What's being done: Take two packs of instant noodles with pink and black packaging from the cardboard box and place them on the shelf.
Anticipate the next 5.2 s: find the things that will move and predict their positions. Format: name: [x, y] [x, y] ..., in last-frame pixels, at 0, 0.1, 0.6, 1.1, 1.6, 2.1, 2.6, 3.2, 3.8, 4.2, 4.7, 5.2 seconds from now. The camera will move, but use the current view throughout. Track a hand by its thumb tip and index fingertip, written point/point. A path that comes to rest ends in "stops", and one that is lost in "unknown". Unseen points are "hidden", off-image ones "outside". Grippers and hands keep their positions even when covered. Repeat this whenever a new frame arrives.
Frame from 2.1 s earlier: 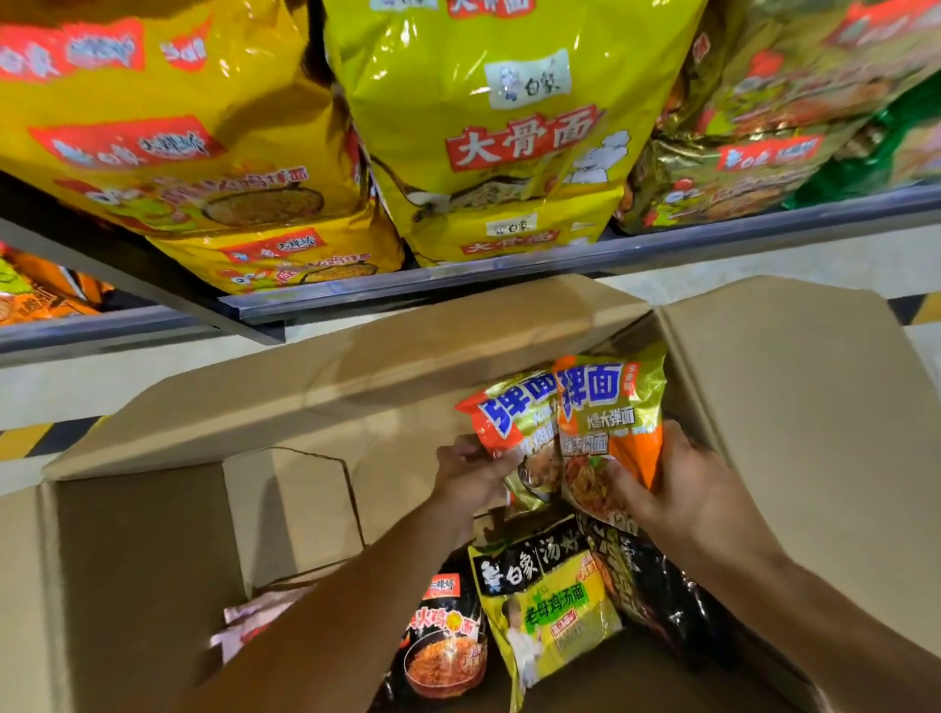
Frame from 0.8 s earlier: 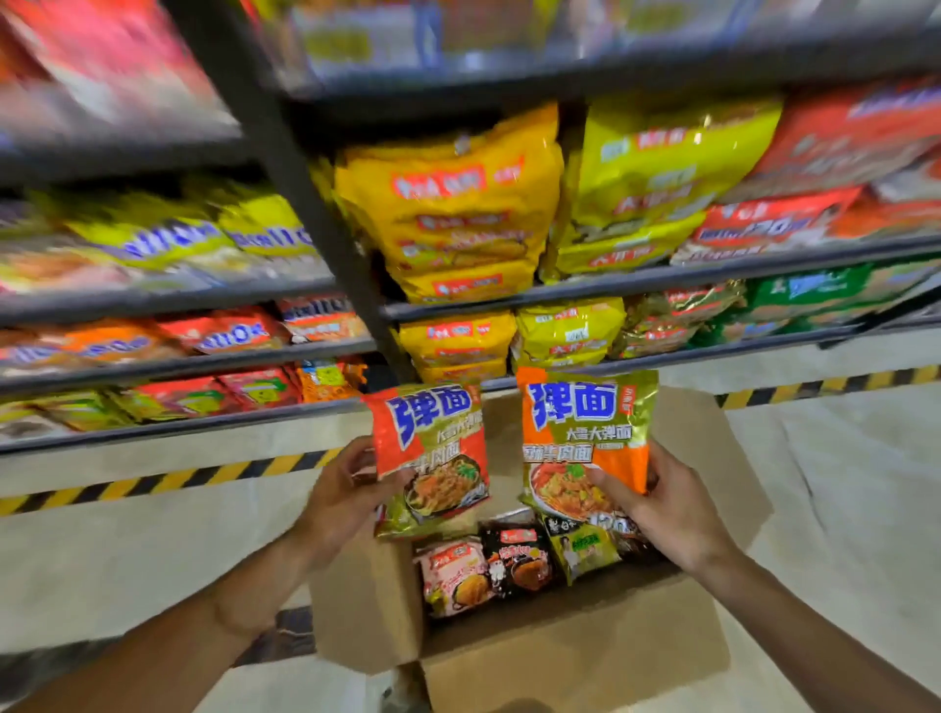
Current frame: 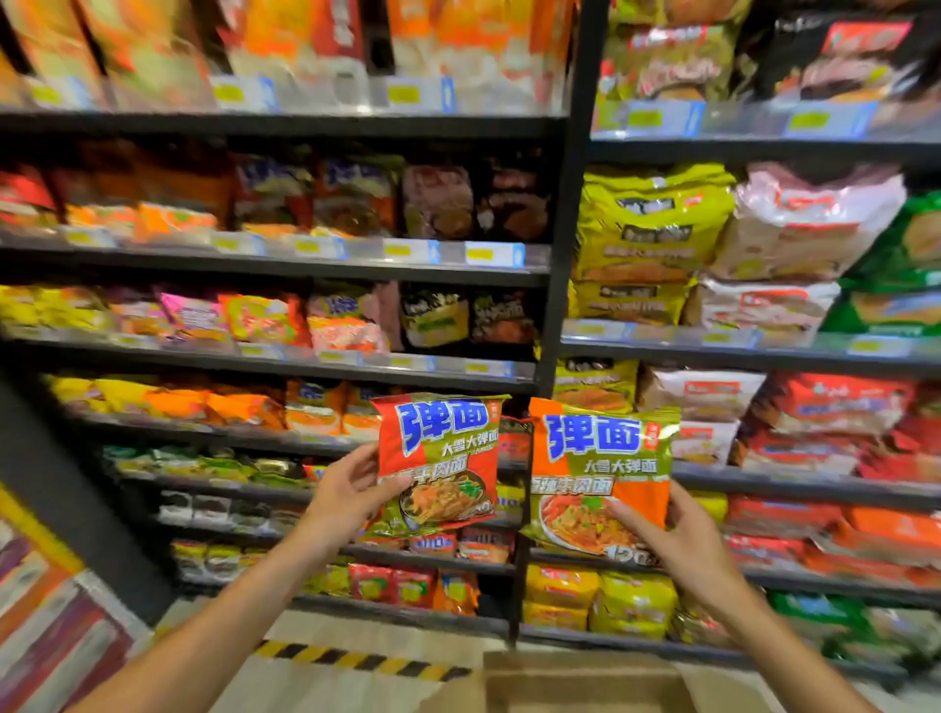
red and green noodle pack: [441, 460] [400, 454] [37, 408] outside [76, 219] [188, 180] [219, 173] [176, 162] [176, 162] [176, 162] hidden hidden
orange and green noodle pack: [600, 479] [586, 456] [399, 379] [235, 305] [301, 237] [349, 209] [355, 196] [329, 191] [335, 201] [335, 201] [335, 201] hidden
left hand: [412, 483]/[403, 450] [372, 473]/[362, 437] [75, 428]/[76, 385] outside [117, 247]/[123, 230] [200, 200]/[209, 197] [230, 190]/[224, 195] [237, 211]/[249, 190] [239, 230]/[260, 219] [291, 263]/[318, 245] [381, 444]/[412, 423] outside/[525, 634]
right hand: [613, 513]/[622, 484] [595, 490]/[607, 465] [411, 416]/[428, 382] [234, 337]/[256, 308] [296, 258]/[316, 239] [350, 225]/[361, 210] [355, 207]/[368, 195] [339, 195]/[358, 205] [345, 212]/[398, 207] [370, 277]/[408, 253] [458, 515]/[529, 481] outside

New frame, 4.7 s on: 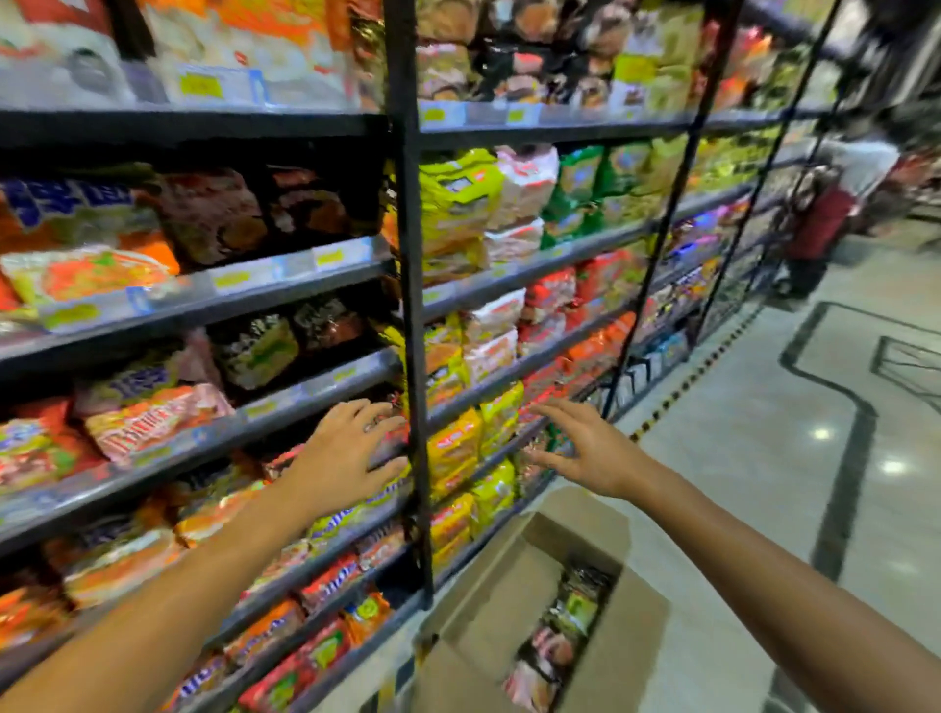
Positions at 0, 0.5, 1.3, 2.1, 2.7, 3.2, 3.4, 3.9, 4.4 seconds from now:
left hand: [404, 459]/[393, 434] [619, 539]/[579, 497] [565, 471]/[548, 452] [541, 584]/[513, 593] [521, 648]/[512, 646] [522, 683]/[512, 682] [525, 692]/[512, 700] [528, 689]/[511, 702] [536, 696]/[513, 705]
right hand: [528, 450]/[533, 404] [750, 540]/[730, 489] [641, 459]/[628, 434] [569, 519]/[557, 522] [550, 618]/[552, 613] [553, 652]/[563, 637] [548, 657]/[564, 640] [551, 655]/[566, 645] [555, 648]/[557, 639]

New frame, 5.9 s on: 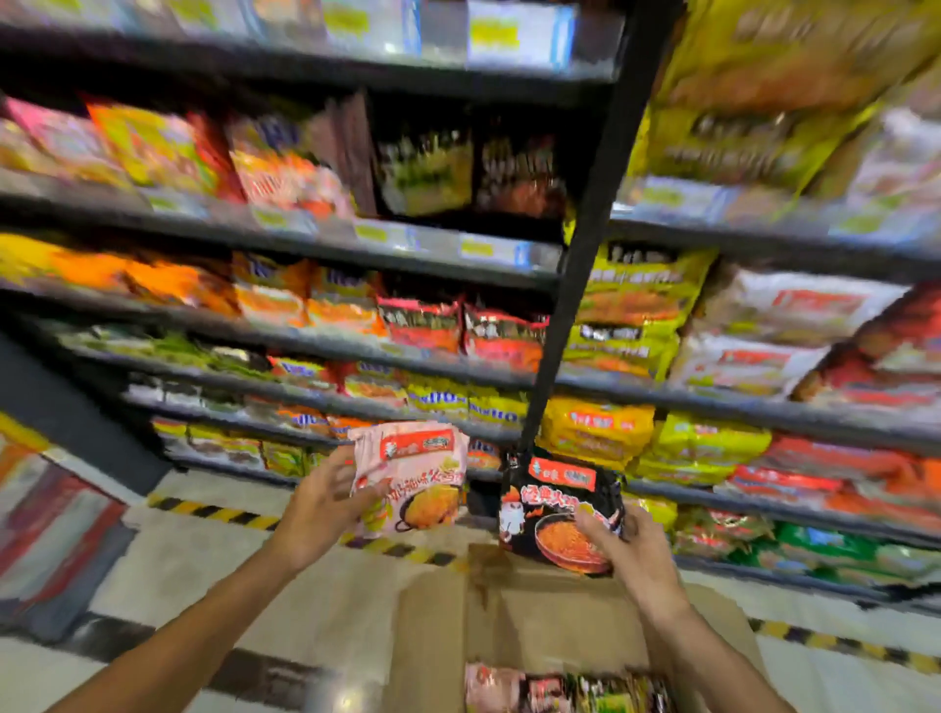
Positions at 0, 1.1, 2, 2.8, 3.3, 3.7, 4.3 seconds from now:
pink noodle pack: [412, 478] [113, 244] outside outside outside outside outside
black noodle pack with red label: [560, 513] [550, 307] [319, 29] outside outside outside outside
left hand: [389, 489]/[377, 468] outside outside outside outside outside outside
right hand: [576, 518]/[582, 515] [651, 303]/[664, 228] outside/[409, 47] outside outside outside outside

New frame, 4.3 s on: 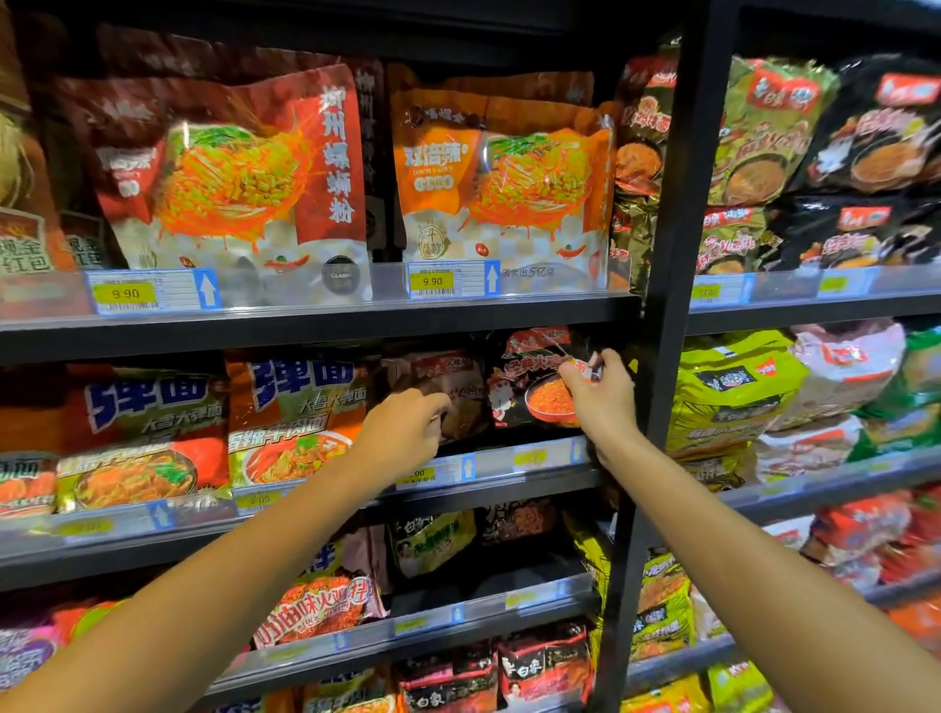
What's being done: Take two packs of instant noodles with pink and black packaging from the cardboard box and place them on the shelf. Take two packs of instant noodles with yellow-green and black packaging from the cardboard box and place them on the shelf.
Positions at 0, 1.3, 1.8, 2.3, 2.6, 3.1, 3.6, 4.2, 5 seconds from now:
left hand: [436, 417]/[451, 403] [491, 449]/[478, 419] [523, 616]/[514, 525] outside outside outside outside outside outside
right hand: [566, 362]/[602, 347] [520, 428]/[543, 378] [595, 636]/[598, 536] outside outside outside outside outside outside

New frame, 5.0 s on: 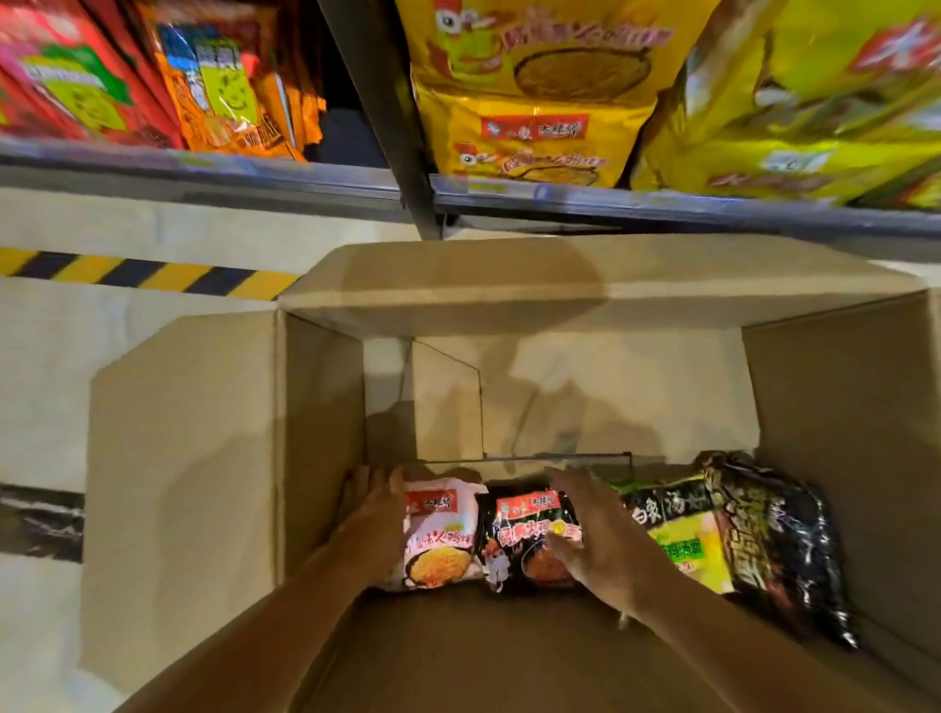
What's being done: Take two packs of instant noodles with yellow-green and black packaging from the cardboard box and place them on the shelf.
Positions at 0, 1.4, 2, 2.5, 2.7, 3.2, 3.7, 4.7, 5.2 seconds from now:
pink noodle pack: [437, 534] [354, 379] hidden hidden hidden hidden hidden hidden hidden
black noodle pack with red label: [531, 535] [543, 451] hidden hidden hidden hidden hidden hidden hidden
left hand: [409, 534]/[396, 465] [313, 397]/[321, 344] unknown
right hand: [544, 532]/[546, 463] [569, 466]/[566, 421] unknown

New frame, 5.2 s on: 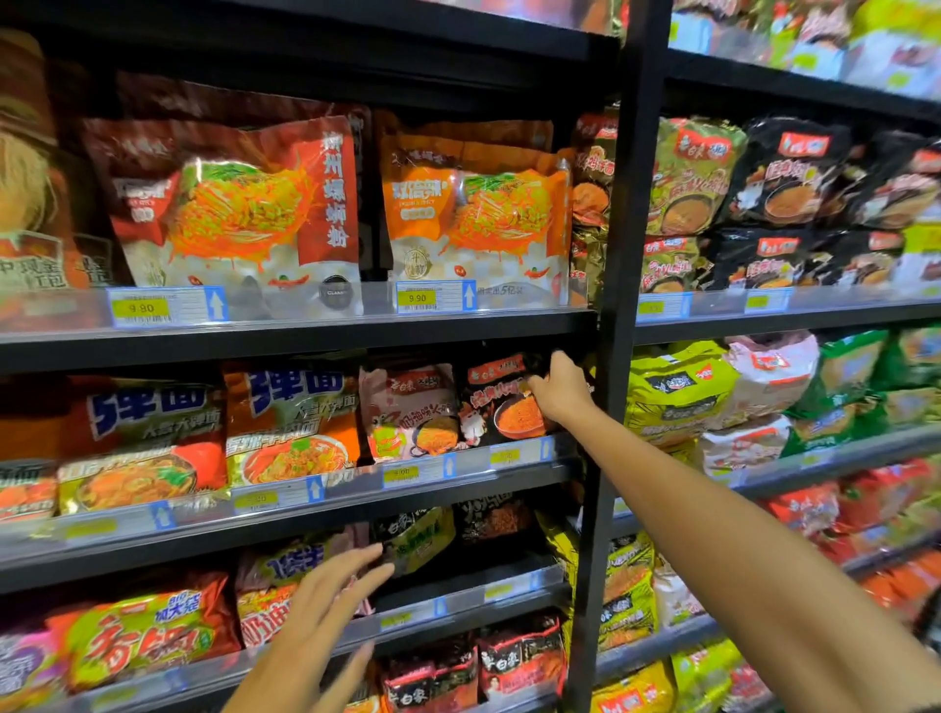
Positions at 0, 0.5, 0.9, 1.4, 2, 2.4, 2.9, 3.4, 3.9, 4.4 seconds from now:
black noodle pack with red label: [503, 397] [509, 403] [530, 423] [530, 423] [530, 423] [530, 423] hidden hidden hidden hidden
right hand: [534, 377]/[549, 378] [511, 422]/[563, 379] [527, 511]/[554, 441] [637, 644]/[639, 554] outside outside outside outside outside outside

